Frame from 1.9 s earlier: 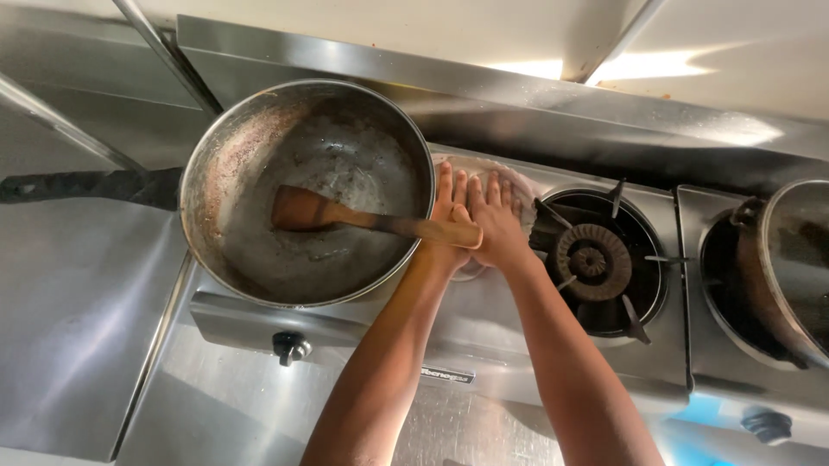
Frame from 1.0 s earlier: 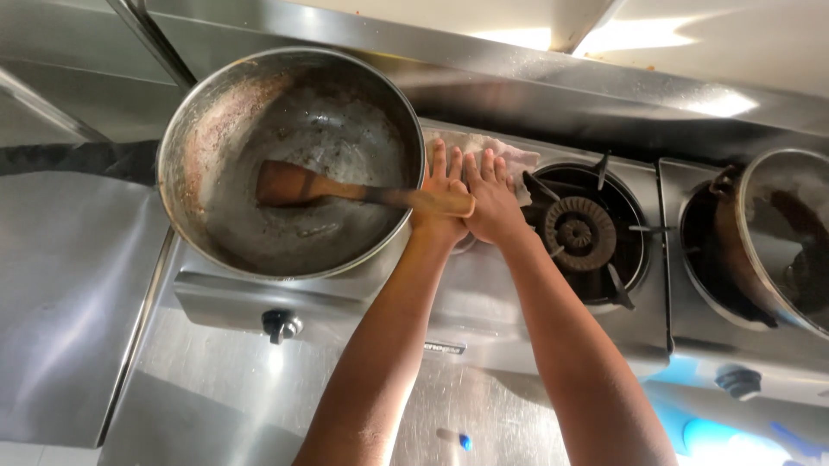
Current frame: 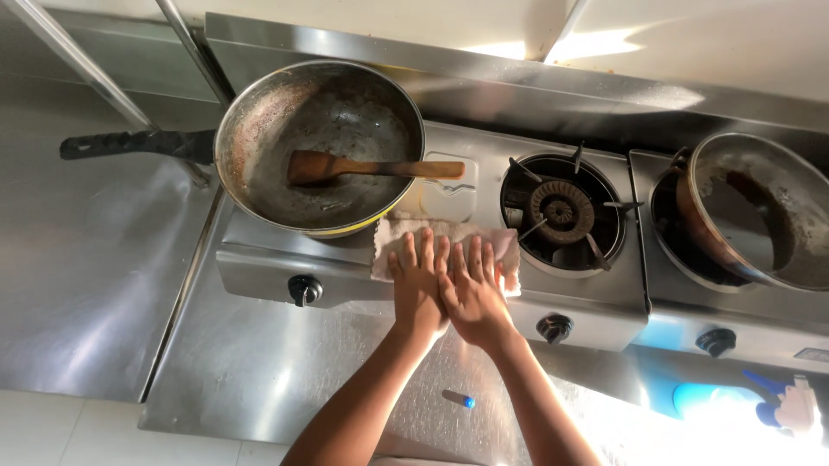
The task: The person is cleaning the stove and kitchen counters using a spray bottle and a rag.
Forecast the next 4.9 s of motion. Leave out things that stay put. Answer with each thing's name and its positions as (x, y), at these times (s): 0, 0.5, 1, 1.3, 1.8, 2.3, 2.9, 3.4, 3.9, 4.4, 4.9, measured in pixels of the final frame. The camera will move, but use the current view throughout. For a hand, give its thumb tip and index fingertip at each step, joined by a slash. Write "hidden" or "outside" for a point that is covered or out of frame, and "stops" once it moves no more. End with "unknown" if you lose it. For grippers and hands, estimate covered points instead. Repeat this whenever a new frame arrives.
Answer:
pale pinkish-beige rag: (446, 250) (473, 276) (425, 275) (391, 267) (313, 271) (313, 300) (321, 325) (337, 319) (375, 320) (441, 333) (495, 338)
left hand: (454, 284)/(442, 237) (479, 312)/(467, 271) (428, 294)/(414, 263) (387, 290)/(376, 262) (297, 296)/(305, 264) (298, 334)/(300, 317) (306, 364)/(303, 331) (331, 356)/(327, 318) (367, 354)/(363, 315) (430, 361)/(427, 320) (486, 368)/(483, 330)
right hand: (443, 279)/(458, 243) (462, 329)/(487, 282) (446, 317)/(435, 280) (415, 300)/(395, 277) (342, 291)/(321, 275) (307, 330)/(304, 319) (320, 373)/(324, 333) (333, 371)/(345, 330) (370, 363)/(388, 323) (439, 373)/(451, 334) (498, 379)/(507, 340)

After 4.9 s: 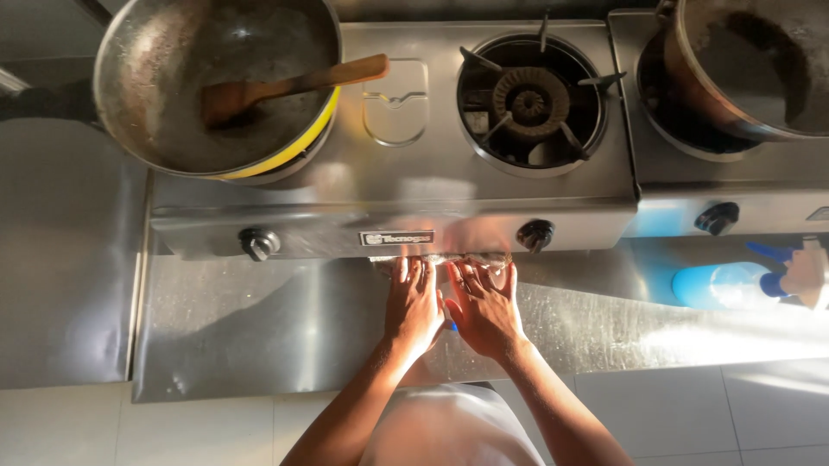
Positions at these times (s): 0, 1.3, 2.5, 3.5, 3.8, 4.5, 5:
pale pinkish-beige rag: (440, 263) (497, 259) (622, 268) (665, 253) (675, 250) (723, 260) (763, 271)
left hand: (438, 295)/(428, 257) (481, 293)/(478, 244) (588, 308)/(576, 258) (629, 294)/(626, 244) (640, 291)/(640, 247) (679, 293)/(672, 249) (717, 290)/(708, 257)
right hand: (450, 302)/(453, 261) (488, 295)/(514, 257) (603, 296)/(616, 259) (631, 285)/(653, 250) (637, 285)/(662, 252) (686, 300)/(705, 259) (728, 300)/(735, 265)

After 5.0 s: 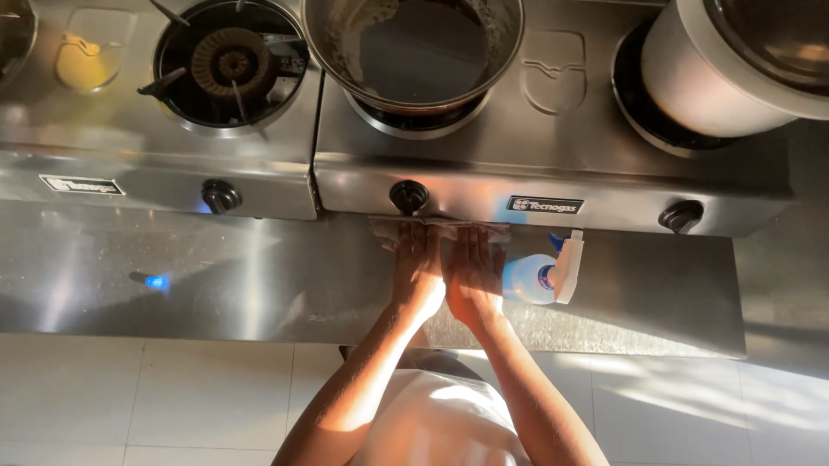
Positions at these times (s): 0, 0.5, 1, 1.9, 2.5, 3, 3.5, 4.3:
pale pinkish-beige rag: (440, 230) (497, 234) (529, 234) (566, 234) (601, 243) (624, 251) (613, 266) (613, 266)
blue spray bottle with white trigger head: (539, 277) (539, 277) (539, 277) (539, 277) (539, 277) (539, 277) (620, 316) (453, 285)
left hand: (437, 255)/(430, 220) (501, 255)/(485, 223) (532, 262)/(513, 227) (568, 261)/(552, 224) (583, 269)/(581, 239) (634, 292)/(634, 262) (725, 358)/(724, 305) (490, 314)/(455, 281)
right hand: (452, 265)/(463, 230) (503, 270)/(519, 237) (527, 263)/(551, 233) (562, 266)/(584, 235) (596, 297)/(607, 259) (656, 369)/(658, 347) (662, 351)/(677, 322) (469, 325)/(465, 289)

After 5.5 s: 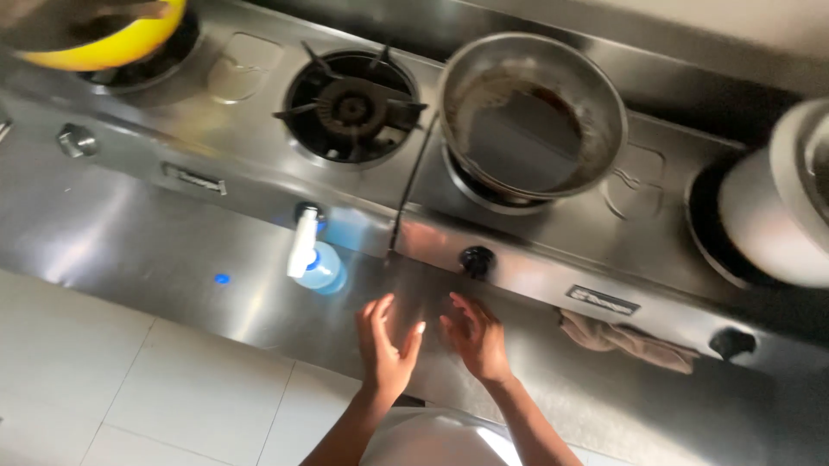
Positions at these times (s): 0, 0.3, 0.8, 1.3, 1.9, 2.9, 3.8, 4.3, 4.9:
pale pinkish-beige rag: (626, 342) (626, 342) (618, 330) (654, 340) (718, 362) (694, 377) (634, 364) (533, 342) (428, 330)
left hand: (418, 324)/(385, 295) (510, 345)/(515, 328) (600, 363)/(605, 323) (640, 377)/(638, 331) (710, 392)/(710, 347) (669, 401)/(673, 373) (639, 404)/(638, 365) (535, 372)/(537, 345) (429, 368)/(427, 336)
right hand: (444, 322)/(454, 294) (522, 337)/(534, 317) (623, 369)/(637, 343) (643, 374)/(675, 344) (709, 382)/(737, 360) (707, 414)/(723, 383) (655, 407)/(654, 370) (575, 365)/(561, 344) (469, 336)/(454, 325)

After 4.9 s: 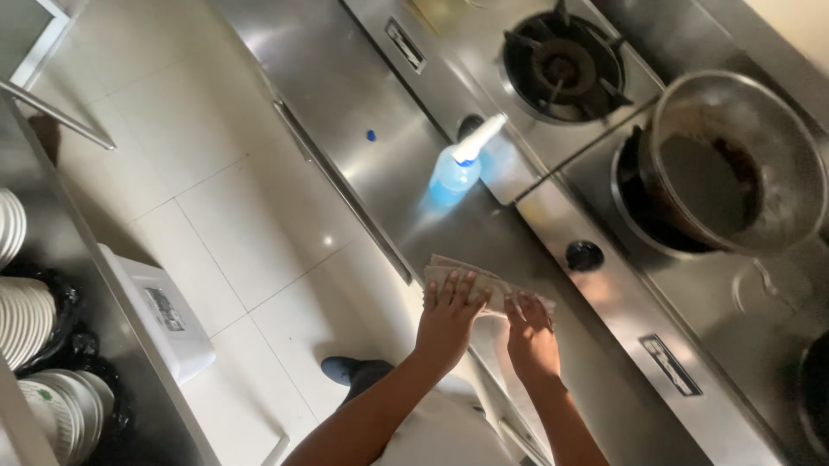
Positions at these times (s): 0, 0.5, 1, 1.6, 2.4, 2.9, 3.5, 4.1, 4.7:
pale pinkish-beige rag: (490, 289) (440, 235) (383, 185) (339, 151) (302, 85) (294, 71) (287, 36) (288, 27) (279, 14)
left hand: (466, 318)/(485, 291) (426, 253)/(433, 234) (380, 205)/(387, 178) (328, 172)/(330, 138) (291, 105)/(295, 75) (282, 86)/(285, 57) (274, 51)/(275, 22) (278, 36)/(280, 12) (256, 23)/outside
right hand: (515, 321)/(510, 303) (459, 260)/(455, 240) (401, 226)/(403, 195) (362, 193)/(356, 167) (314, 116)/(319, 85) (318, 96)/(315, 68) (306, 60)/(306, 26) (309, 53)/(314, 20) (307, 36)/(312, 1)

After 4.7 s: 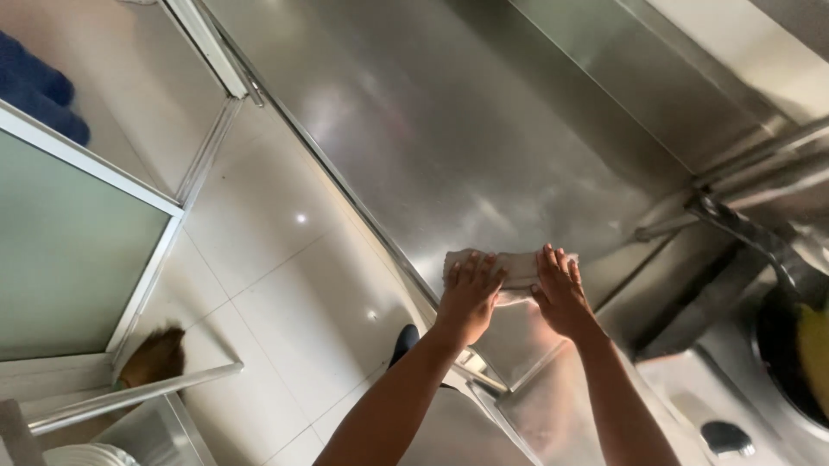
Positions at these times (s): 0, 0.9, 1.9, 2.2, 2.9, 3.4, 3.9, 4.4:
pale pinkish-beige rag: (510, 273) (438, 187) (428, 178) (422, 168) (398, 160) (391, 153) (407, 161) (432, 189)
left hand: (497, 296)/(503, 268) (425, 206)/(425, 174) (421, 200)/(413, 169) (415, 192)/(406, 159) (388, 180)/(381, 146) (383, 179)/(373, 144) (396, 180)/(395, 148) (413, 191)/(434, 175)
right hand: (536, 289)/(543, 253) (453, 199)/(464, 165) (442, 188)/(446, 153) (437, 176)/(439, 139) (411, 168)/(415, 132) (397, 163)/(411, 129) (414, 180)/(437, 148) (415, 221)/(447, 199)

